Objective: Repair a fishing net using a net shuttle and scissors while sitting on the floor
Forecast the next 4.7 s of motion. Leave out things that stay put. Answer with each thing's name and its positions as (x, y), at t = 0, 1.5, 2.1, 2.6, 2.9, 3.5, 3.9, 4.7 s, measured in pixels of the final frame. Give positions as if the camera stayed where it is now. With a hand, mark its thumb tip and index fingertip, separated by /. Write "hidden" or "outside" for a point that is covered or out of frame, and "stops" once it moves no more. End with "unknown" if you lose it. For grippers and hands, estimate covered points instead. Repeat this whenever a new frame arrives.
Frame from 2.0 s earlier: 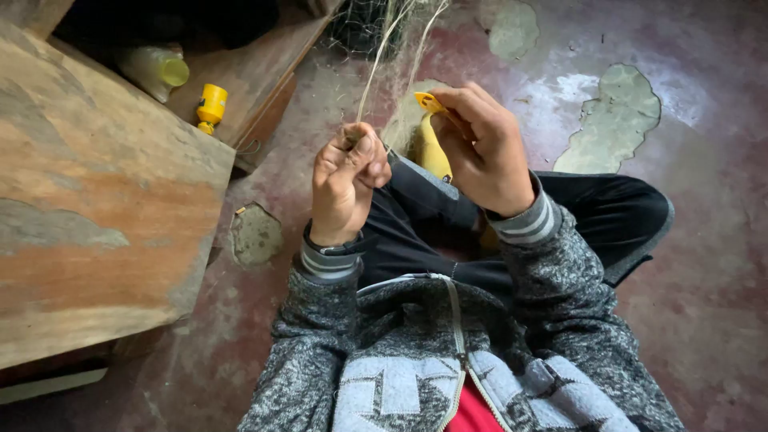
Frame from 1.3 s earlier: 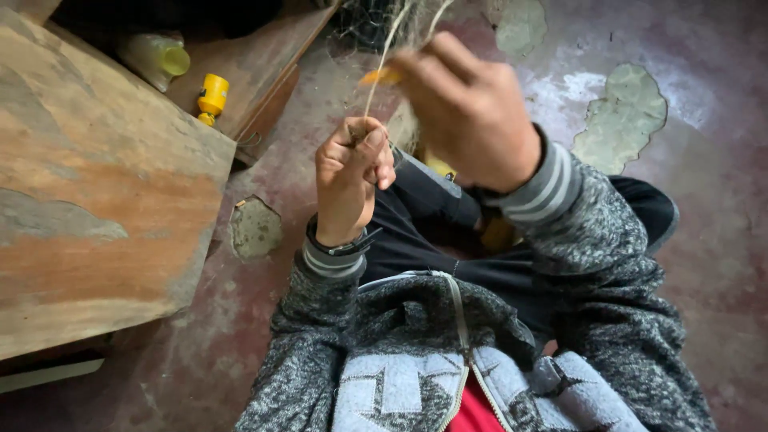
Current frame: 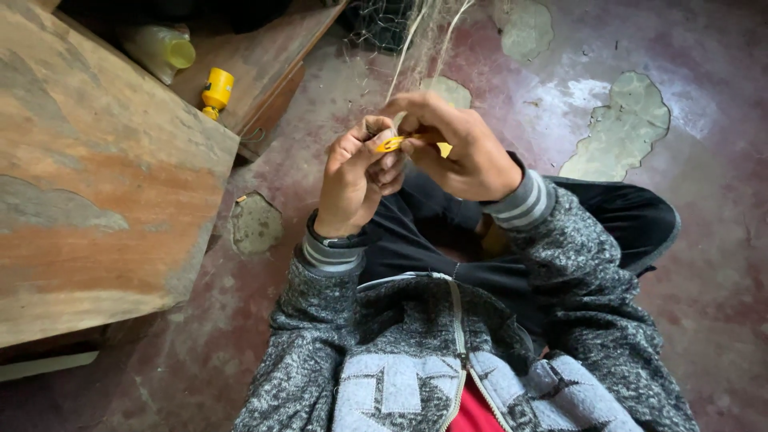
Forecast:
yellow net shuttle: (396, 144) (417, 111) (417, 102) (401, 85) (395, 78) (398, 67) (383, 61) (383, 53)
fishing net with pale cord: (416, 58) (388, 67) (363, 74) (362, 68) (362, 71) stops
left hand: (386, 134)/(391, 127) (373, 146)/(377, 135) (337, 133)/(335, 130) (336, 132)/(340, 145) (336, 133)/(339, 152) (337, 141)/(336, 160) (341, 149)/(338, 150) (346, 148)/(348, 154)
right hand: (404, 137)/(387, 104) (399, 116)/(414, 122) (404, 106)/(386, 97) (403, 81)/(393, 86) (404, 68)/(391, 69) (413, 57)/(398, 50) (396, 46)/(385, 41) (395, 29)/(385, 30)

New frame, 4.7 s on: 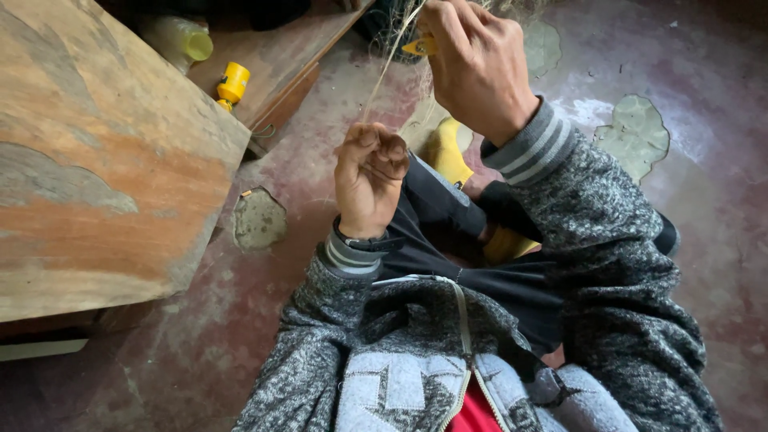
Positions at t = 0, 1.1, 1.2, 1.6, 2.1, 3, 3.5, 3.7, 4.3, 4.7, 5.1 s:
yellow net shuttle: (421, 47) (360, 209) (350, 214) (471, 189) (496, 122) (485, 84) (509, 78) (543, 68) (546, 43) (505, 76) (479, 34)
fishing net with pale cord: (402, 66) (448, 80) (449, 80) (435, 69) (445, 57) (430, 36) (441, 22) (437, 27) (443, 15) (423, 13) (426, 23)
left hand: (374, 138)/(375, 144) (396, 137)/(400, 158) (399, 143)/(401, 158) (387, 147)/(386, 159) (397, 129)/(398, 149) (391, 91)/(400, 92) (400, 86)/(402, 106) (396, 86)/(398, 104) (393, 89)/(399, 97) (382, 97)/(391, 95) (396, 106)/(397, 113)
right hand: (435, 25)/(426, 25) (378, 199)/(365, 182) (369, 203)/(359, 181) (462, 180)/(433, 165) (519, 108)/(481, 105) (462, 88)/(466, 95) (488, 71)/(487, 61) (516, 56)/(511, 43) (519, 37)/(506, 45) (490, 83)/(476, 80) (481, 17)/(477, 19)

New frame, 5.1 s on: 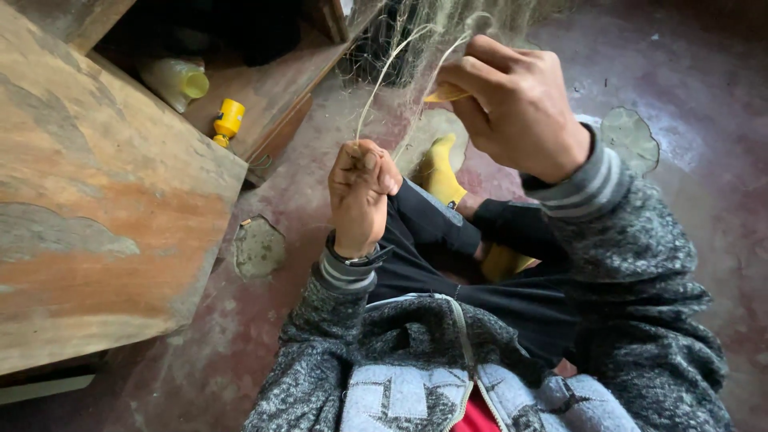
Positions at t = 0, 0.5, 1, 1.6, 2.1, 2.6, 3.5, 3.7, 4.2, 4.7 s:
yellow net shuttle: (446, 94) (420, 148) (372, 237) (451, 169) (448, 182) (440, 164) (446, 183) (446, 182) (446, 187) (444, 192)
fishing net with pale cord: (398, 82) (412, 87) (434, 102) (429, 103) (433, 104) (425, 107) (415, 120) (414, 120) (414, 122) (419, 125)
left hand: (376, 157)/(378, 162) (385, 177)/(394, 170) (375, 174)/(412, 180) (402, 169)/(409, 169) (401, 173)/(408, 174) (405, 185)/(411, 187) (389, 186)/(398, 188) (389, 187)/(397, 188) (388, 190)/(397, 191) (395, 196)/(401, 198)
right hand: (447, 79)/(443, 80) (449, 138)/(416, 139) (390, 222)/(377, 209) (443, 167)/(438, 163) (432, 184)/(427, 182) (447, 168)/(441, 158) (437, 178)/(433, 172) (434, 177)/(432, 169) (432, 184)/(432, 178) (430, 189)/(431, 180)

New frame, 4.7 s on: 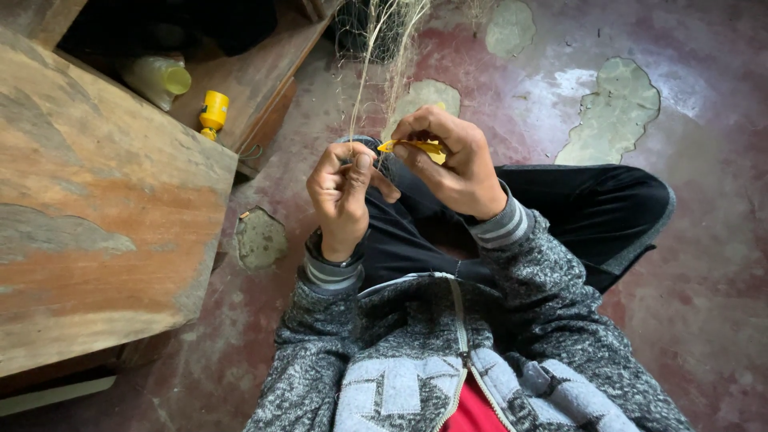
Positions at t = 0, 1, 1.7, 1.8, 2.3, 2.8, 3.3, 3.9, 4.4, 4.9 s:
yellow net shuttle: (413, 148) (453, 134) (440, 142) (418, 143) (402, 159) (410, 164) (416, 181) (443, 154) (417, 77) (400, 52)
fishing net with pale cord: (379, 78) (359, 75) (355, 87) (354, 87) (346, 87) (351, 85) (354, 88) (345, 88) (338, 78) (346, 47)
left hand: (363, 158)/(371, 160) (332, 151)/(345, 156) (328, 164)/(343, 168) (327, 164)/(340, 168) (317, 162)/(331, 168) (314, 158)/(332, 163) (319, 163)/(336, 166) (315, 165)/(331, 170) (311, 158)/(324, 163) (312, 128)/(325, 132)
right hand: (398, 146)/(397, 136) (462, 127)/(451, 122) (410, 148)/(417, 122) (398, 156)/(394, 137) (386, 171)/(368, 157) (395, 179)/(378, 158) (386, 189)/(382, 150) (414, 147)/(408, 148) (432, 59)/(417, 74) (376, 61)/(381, 23)

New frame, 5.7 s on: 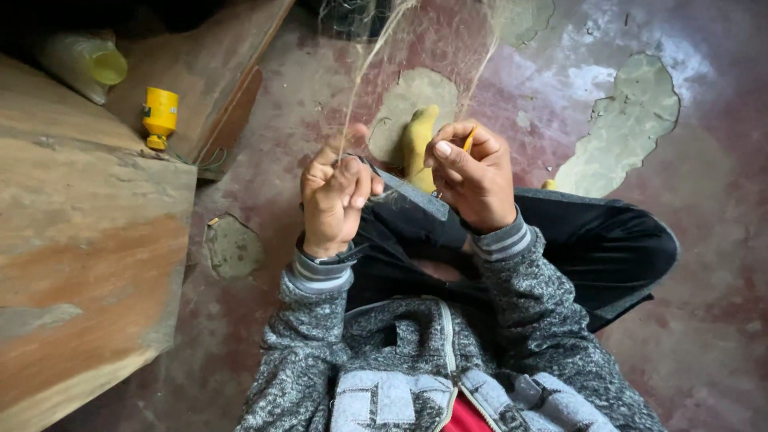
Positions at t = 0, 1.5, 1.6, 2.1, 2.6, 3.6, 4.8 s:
yellow net shuttle: (469, 140) (411, 149) (415, 151) (414, 168) (403, 219) (312, 414) (429, 232)
fishing net with pale cord: (414, 82) (401, 101) (401, 100) (402, 106) (395, 108) (405, 127) (402, 138)
left hand: (357, 164)/(364, 131) (348, 201)/(363, 204) (345, 201)/(361, 204) (348, 206)/(363, 209) (350, 209)/(365, 217) (384, 236)/(382, 232) (370, 241)/(377, 245)
right hand: (438, 146)/(440, 138) (421, 153)/(415, 142) (426, 154)/(421, 146) (428, 168)/(435, 149) (416, 208)/(403, 201) (338, 416)/(307, 396) (423, 223)/(411, 217)

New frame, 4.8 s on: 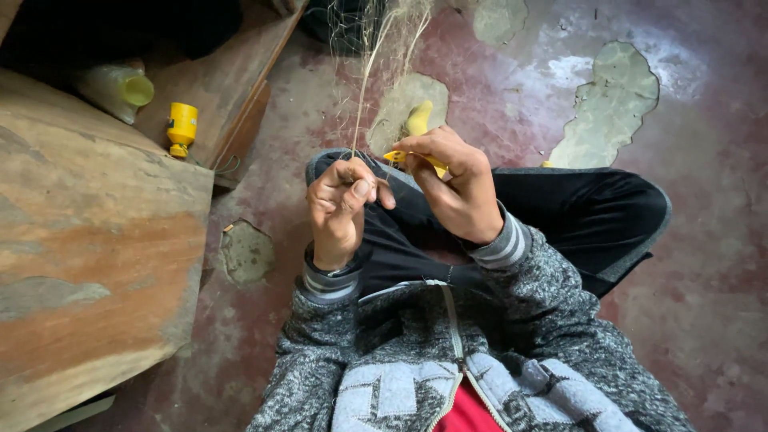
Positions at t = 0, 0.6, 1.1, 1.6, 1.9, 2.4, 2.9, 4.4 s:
yellow net shuttle: (414, 162) (409, 166) (423, 207) (403, 248) (394, 197) (382, 129) (407, 180) (377, 238)
fishing net with pale cord: (384, 84) (384, 87) (385, 84) (357, 85) (352, 84) (343, 80) (338, 97) (335, 113)
left hand: (364, 180)/(371, 186) (364, 179)/(370, 180) (356, 183)/(365, 188) (335, 168)/(347, 187) (345, 169)/(354, 184) (325, 153)/(340, 171) (305, 175)/(322, 192) (305, 196)/(321, 213)
right hand: (408, 155)/(397, 149) (403, 166)/(396, 152) (422, 207)/(418, 204) (401, 234)/(389, 234) (436, 140)/(436, 128) (378, 138)/(376, 126) (393, 182)/(377, 166) (379, 230)/(352, 229)

